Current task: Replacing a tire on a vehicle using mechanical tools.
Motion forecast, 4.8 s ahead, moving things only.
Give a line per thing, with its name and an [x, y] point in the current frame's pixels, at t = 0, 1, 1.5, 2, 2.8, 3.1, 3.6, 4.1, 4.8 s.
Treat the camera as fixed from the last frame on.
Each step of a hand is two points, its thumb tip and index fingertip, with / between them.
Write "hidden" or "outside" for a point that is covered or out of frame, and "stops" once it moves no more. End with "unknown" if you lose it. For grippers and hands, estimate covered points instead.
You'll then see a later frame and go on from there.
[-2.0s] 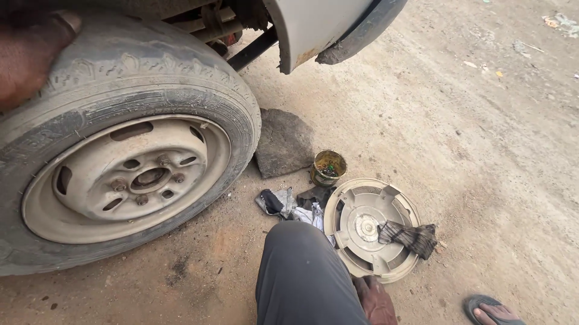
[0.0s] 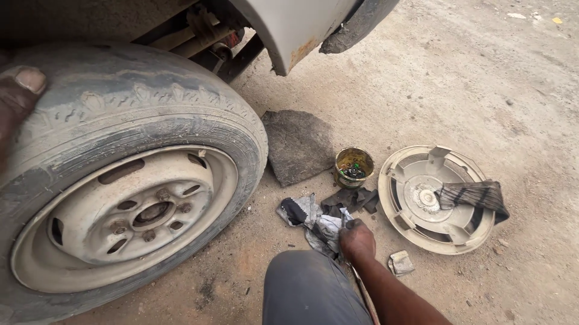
slim metal hand tool: [346, 219] [242, 218] [201, 210] [180, 232] [196, 221] [200, 219] [178, 224] [184, 228] [197, 218]
left hand: [39, 115]/[22, 114] [64, 87]/[19, 67] [59, 83]/[17, 65] [65, 83]/[18, 67] [65, 86]/[26, 72] [64, 88]/[21, 73] [68, 88]/[31, 74] [70, 89]/[32, 74] [73, 93]/[41, 82]
right hand: [343, 233]/[350, 230] [248, 220]/[255, 222] [207, 220]/[211, 214] [181, 243]/[181, 242] [198, 234]/[192, 226] [201, 232]/[198, 225] [179, 237]/[176, 234] [190, 238]/[187, 235] [194, 227]/[201, 216]

